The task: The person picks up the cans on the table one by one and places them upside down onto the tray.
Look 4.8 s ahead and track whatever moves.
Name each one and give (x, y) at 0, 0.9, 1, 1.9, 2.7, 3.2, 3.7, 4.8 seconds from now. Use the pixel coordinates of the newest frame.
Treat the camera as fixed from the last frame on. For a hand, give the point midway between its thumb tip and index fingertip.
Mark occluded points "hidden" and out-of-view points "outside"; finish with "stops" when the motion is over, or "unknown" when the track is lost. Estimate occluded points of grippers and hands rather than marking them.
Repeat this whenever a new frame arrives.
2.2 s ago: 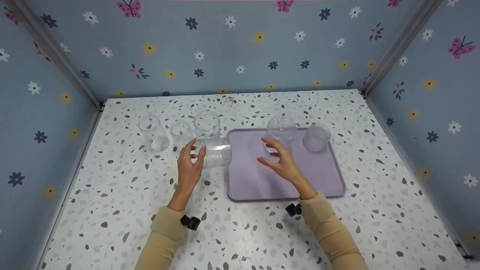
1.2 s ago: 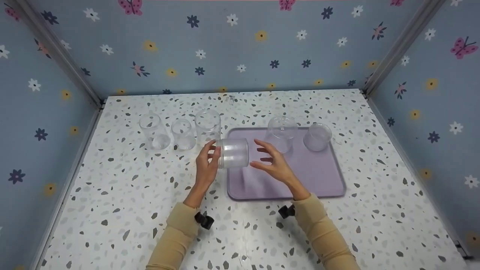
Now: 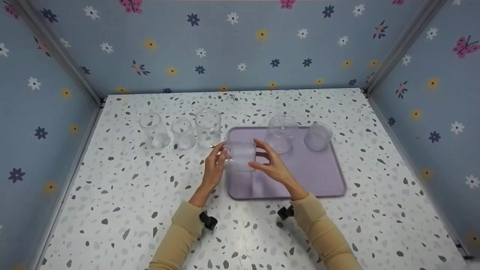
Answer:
short clear plastic can: (240, 156) (241, 153) (241, 153) (243, 142) (243, 138) stops
left hand: (220, 144) (217, 140) (216, 139) (213, 128) (213, 117) (212, 112) stops
right hand: (246, 148) (246, 145) (246, 145) (241, 134) (235, 129) stops

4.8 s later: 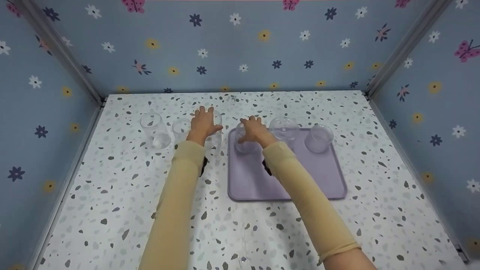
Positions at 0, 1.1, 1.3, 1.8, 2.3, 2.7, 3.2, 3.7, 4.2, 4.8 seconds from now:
large clear plastic can: (210, 129) (212, 133) (213, 134) (217, 137) (222, 141) (226, 146) (232, 152) (238, 152) (245, 152) (247, 153)
left hand: (212, 113) (212, 117) (214, 118) (216, 123) (214, 126) (216, 130) (218, 135) (221, 136) (222, 137) (222, 140)
right hand: (234, 127) (241, 127) (241, 127) (244, 128) (246, 131) (248, 136) (251, 142) (254, 144) (255, 145) (258, 146)

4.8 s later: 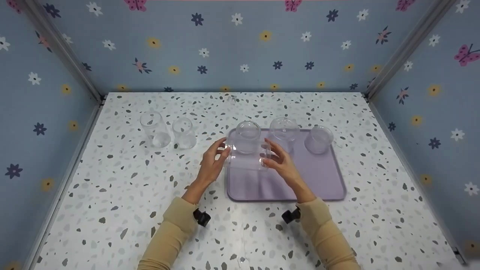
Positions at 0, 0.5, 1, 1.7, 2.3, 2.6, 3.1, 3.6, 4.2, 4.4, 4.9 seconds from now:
large clear plastic can: (247, 153) (250, 152) (258, 153) (278, 164) (293, 171) (301, 172) (313, 171) (322, 170) (329, 170) stops
left hand: (223, 140) (223, 139) (217, 134) (194, 124) (186, 120) stops
right hand: (259, 146) (261, 145) (270, 147) (278, 150) (288, 158) (296, 158) (309, 157) (317, 155) (323, 156) stops

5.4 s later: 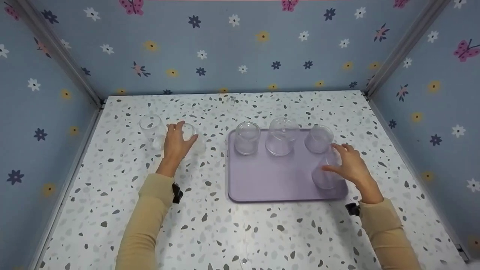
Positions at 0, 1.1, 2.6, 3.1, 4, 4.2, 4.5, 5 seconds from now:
small clear plastic can: (191, 140) (208, 146) (237, 157) (247, 163) (253, 167) stops
left hand: (186, 125) (197, 134) (217, 146) (227, 152) (233, 156) (233, 157) (233, 157) (228, 155)
right hand: (322, 152) (305, 144) (274, 156) (268, 158) (261, 161) stops

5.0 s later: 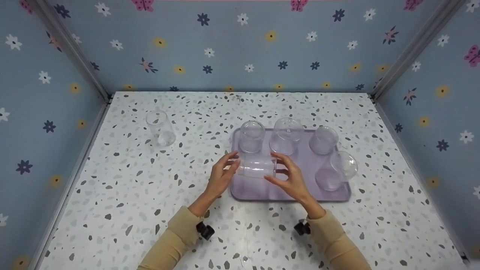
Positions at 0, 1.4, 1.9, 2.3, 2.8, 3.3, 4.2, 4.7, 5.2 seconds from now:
small clear plastic can: (257, 167) (274, 171) (282, 175) (289, 177) (292, 176) stops
left hand: (233, 153) (197, 131) (183, 122) (170, 117) (165, 115) (161, 113) stops
right hand: (263, 161) (271, 162) (276, 164) (280, 163) stops

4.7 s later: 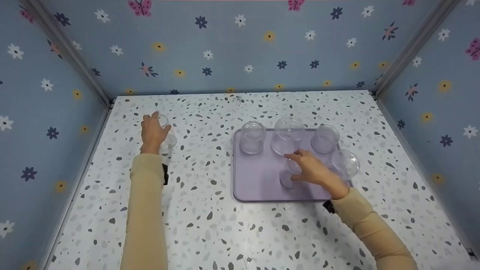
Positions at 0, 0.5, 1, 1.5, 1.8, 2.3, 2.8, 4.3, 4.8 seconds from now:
tall slim clear plastic can: (161, 133) (164, 134) (171, 134) (181, 137) (186, 139) (195, 145) (205, 149) (232, 152) (241, 152)
left hand: (158, 116) (160, 116) (166, 117) (173, 120) (177, 123) (187, 129) (195, 133) (214, 141) (216, 142)
right hand: (282, 164) (282, 164) (280, 160) (277, 156) (275, 154) (271, 150) (267, 148) (253, 148) (255, 146)

